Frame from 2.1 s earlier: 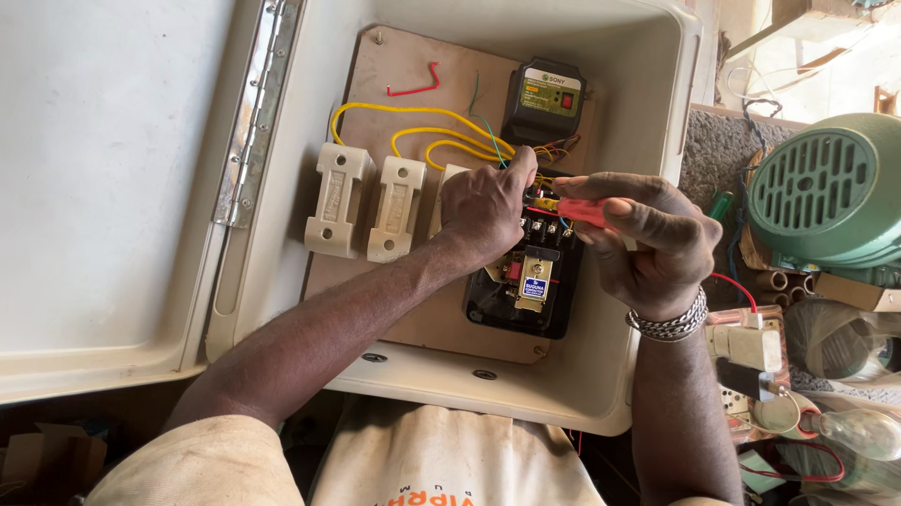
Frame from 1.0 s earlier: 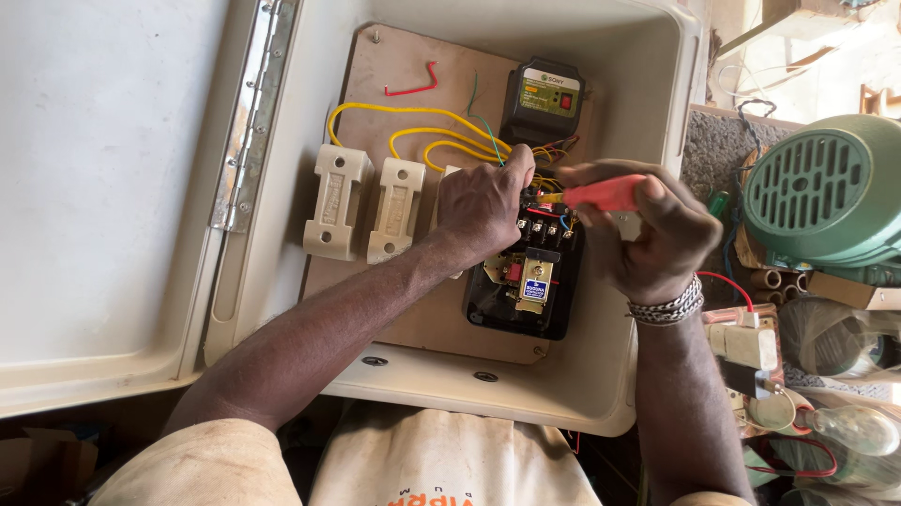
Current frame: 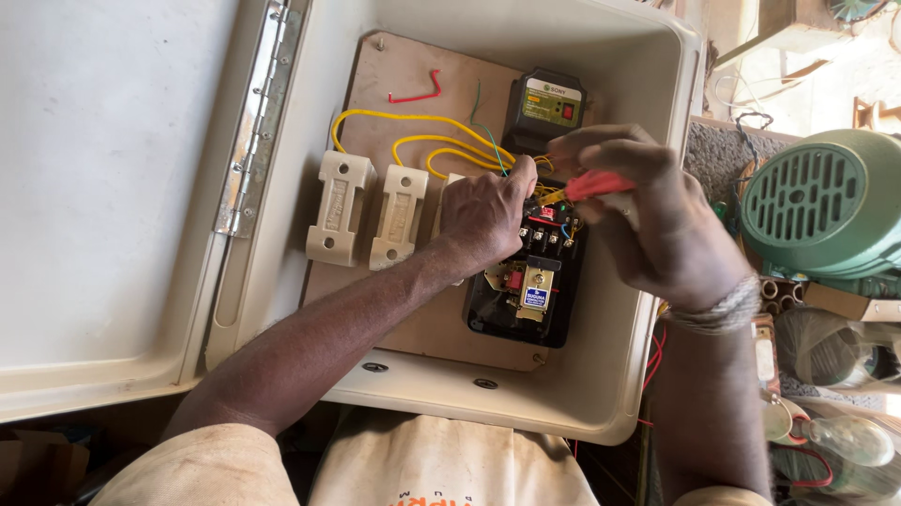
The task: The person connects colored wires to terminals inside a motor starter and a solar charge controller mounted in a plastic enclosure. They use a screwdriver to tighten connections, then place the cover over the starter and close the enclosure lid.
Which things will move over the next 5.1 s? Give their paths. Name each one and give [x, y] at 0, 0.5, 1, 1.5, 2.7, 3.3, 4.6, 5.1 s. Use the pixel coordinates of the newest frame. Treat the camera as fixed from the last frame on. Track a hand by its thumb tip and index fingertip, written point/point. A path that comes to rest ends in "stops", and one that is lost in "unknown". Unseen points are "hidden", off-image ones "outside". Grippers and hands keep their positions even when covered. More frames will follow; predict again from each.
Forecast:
red-handled screwdriver with yellow shaft: [570, 191] [567, 183] [579, 186] [581, 189] [799, 382] [855, 384] [695, 224] [648, 249]
thin green wire: [491, 141] [493, 138] [497, 138] [494, 137] [492, 118] [532, 244] [521, 220] [513, 224]
left hand: [509, 210]/[521, 183] [510, 214]/[521, 185] [510, 213]/[523, 190] [505, 217]/[519, 192] [471, 72]/[474, 45] [542, 223]/[537, 222] [539, 217]/[535, 216] [544, 225]/[540, 224]
right hand: [587, 199]/[606, 174] [595, 196]/[597, 138] [585, 178]/[599, 146] [590, 174]/[610, 152] outside [811, 329]/[834, 334] [572, 226]/[562, 212] [607, 221]/[605, 216]

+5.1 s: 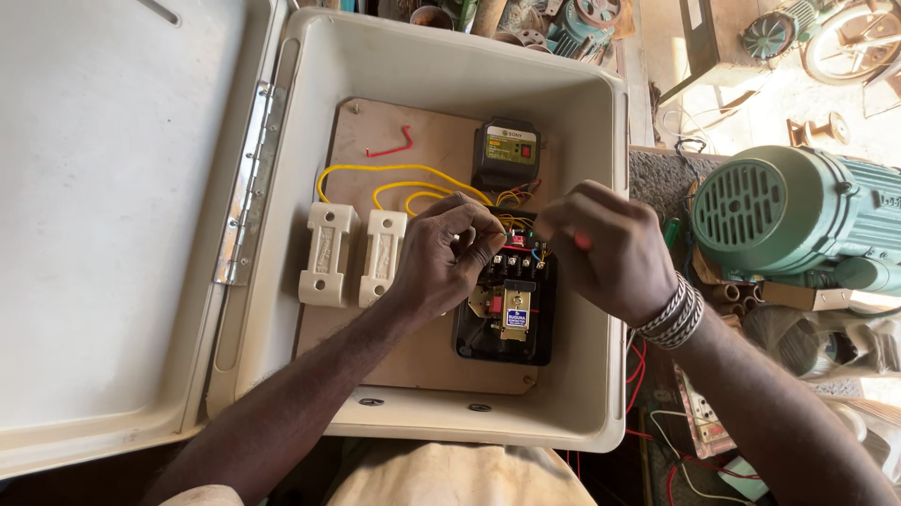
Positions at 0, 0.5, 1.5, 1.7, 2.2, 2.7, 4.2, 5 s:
red-handled screwdriver with yellow shaft: [588, 242] [594, 290] [596, 244] [633, 230] [593, 245] [592, 280] [595, 287] [618, 287]
thin green wire: [474, 239] [494, 240] [505, 241] [509, 241] [513, 244] [518, 245] [520, 249] [534, 249]
left hand: [501, 236]/[498, 236] [506, 237]/[503, 234] [500, 233]/[500, 232] [506, 238]/[504, 238] [503, 241]/[505, 237] [512, 242]/[511, 240] [516, 250]/[516, 248] [523, 254]/[520, 253]
right hand: [550, 223]/[548, 219] [524, 241]/[534, 261] [535, 241]/[553, 206] [539, 244]/[527, 228] [538, 233]/[548, 225] [530, 242]/[557, 259] [537, 257]/[555, 264] [559, 228]/[558, 271]

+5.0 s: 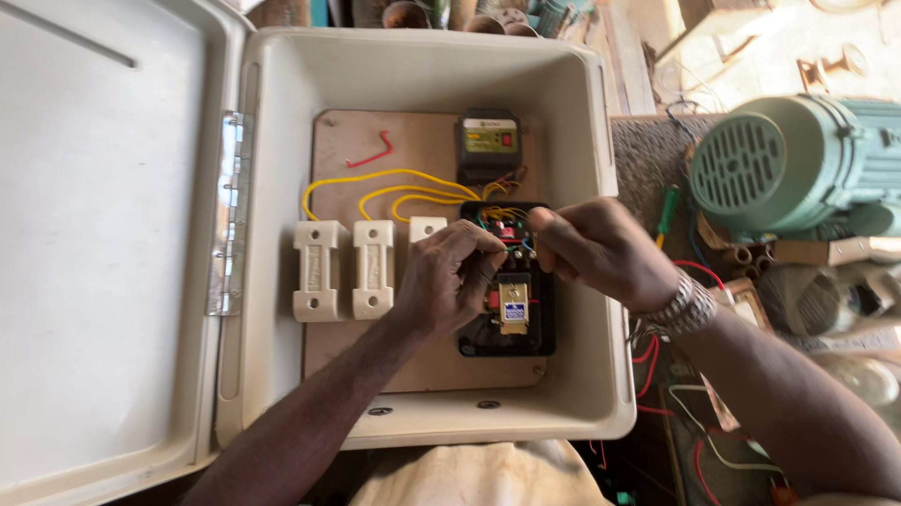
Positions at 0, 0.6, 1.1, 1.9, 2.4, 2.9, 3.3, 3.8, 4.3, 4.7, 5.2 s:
red-handled screwdriver with yellow shaft: [598, 274] [576, 257] [576, 249] [573, 241] [574, 250] [629, 247] [615, 275] [537, 285] [540, 283] [520, 286] [521, 283]
thin green wire: [510, 246] [505, 247] [504, 249] [509, 254] [510, 256] [471, 244] [462, 249] stops
left hand: [500, 253]/[497, 252] [498, 253]/[494, 252] [497, 251]/[496, 250] [504, 257]/[502, 253] [503, 256]/[502, 252] [456, 296]/[458, 298] [464, 293]/[452, 304] stops
right hand: [531, 222]/[539, 264] [527, 247]/[525, 235] [531, 238]/[526, 230] [525, 243]/[522, 241] [525, 249]/[525, 244] [682, 251]/[698, 201] [690, 252]/[705, 227] [563, 289]/[603, 248] [571, 285]/[612, 244] [536, 290]/[565, 251] [541, 285]/[580, 250]

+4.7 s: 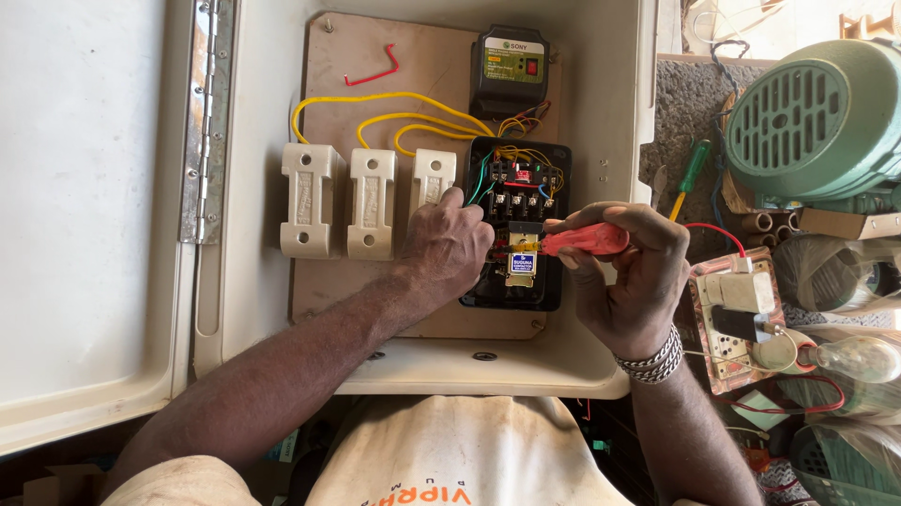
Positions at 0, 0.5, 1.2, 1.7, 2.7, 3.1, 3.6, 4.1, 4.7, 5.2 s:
right hand: [567, 250]/[609, 210] [574, 246]/[631, 212] [534, 246]/[603, 212] [574, 238]/[586, 196] [571, 251]/[575, 225] [571, 252]/[576, 230] [574, 260]/[571, 234] [548, 270]/[555, 239] [560, 254]/[557, 237] [574, 265]/[570, 235]

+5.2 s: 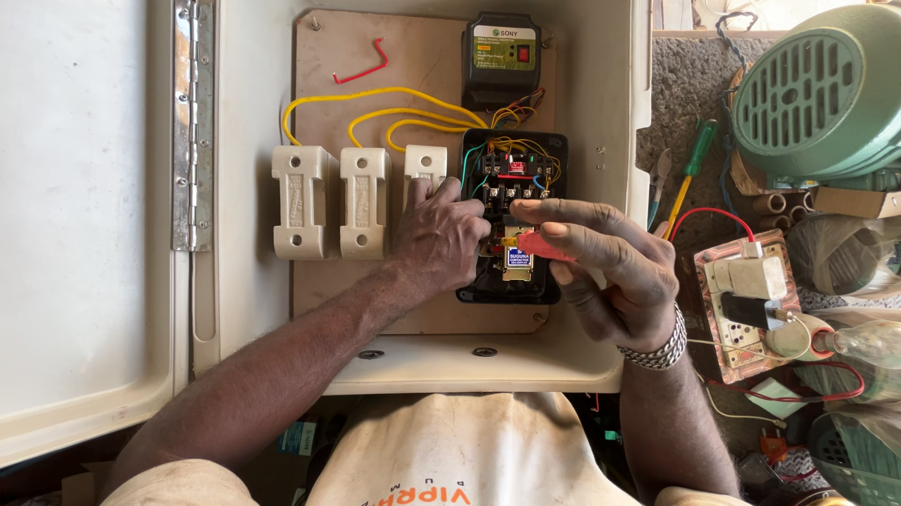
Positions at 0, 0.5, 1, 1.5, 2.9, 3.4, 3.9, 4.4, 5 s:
red-handled screwdriver with yellow shaft: [522, 242] [525, 241] [526, 241] [522, 250] [524, 250] [519, 248] [517, 260] [515, 253] [517, 262]
left hand: [464, 236]/[466, 247] [464, 240]/[469, 245] [463, 241]/[469, 242] [473, 250]/[472, 242] [476, 251]/[468, 243] [468, 236]/[466, 243] stops
right hand: [559, 259]/[551, 229] [540, 252]/[549, 219] [538, 252]/[553, 220] [534, 259]/[574, 238] [522, 255]/[584, 244] [521, 258]/[564, 240] [533, 287]/[522, 259] [528, 261]/[530, 236] [549, 296]/[512, 261]

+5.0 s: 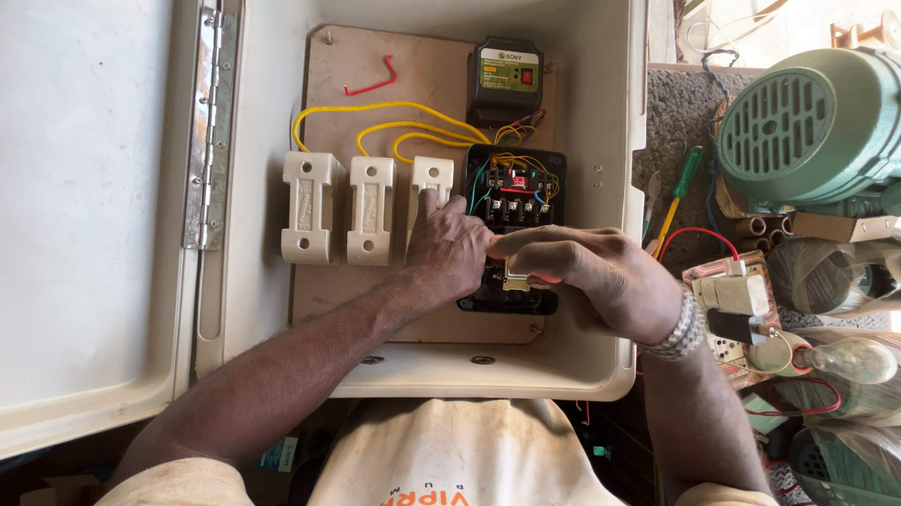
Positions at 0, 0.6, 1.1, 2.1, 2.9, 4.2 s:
red-handled screwdriver with yellow shaft: [521, 267] [528, 266] [530, 253] [681, 143] [658, 184] [658, 184]
thin green wire: [474, 191] [476, 195] [477, 196] [463, 231] [463, 231] [487, 204]
left hand: [469, 253]/[466, 261] [473, 252]/[473, 253] [472, 257]/[471, 257] [464, 216]/[462, 205] [464, 212]/[463, 208] [462, 226]/[463, 204]
right hand: [553, 298]/[523, 261] [536, 281]/[531, 261] [533, 257]/[558, 227] [683, 143]/[695, 100] [461, 349]/[474, 275] [429, 350]/[459, 248]

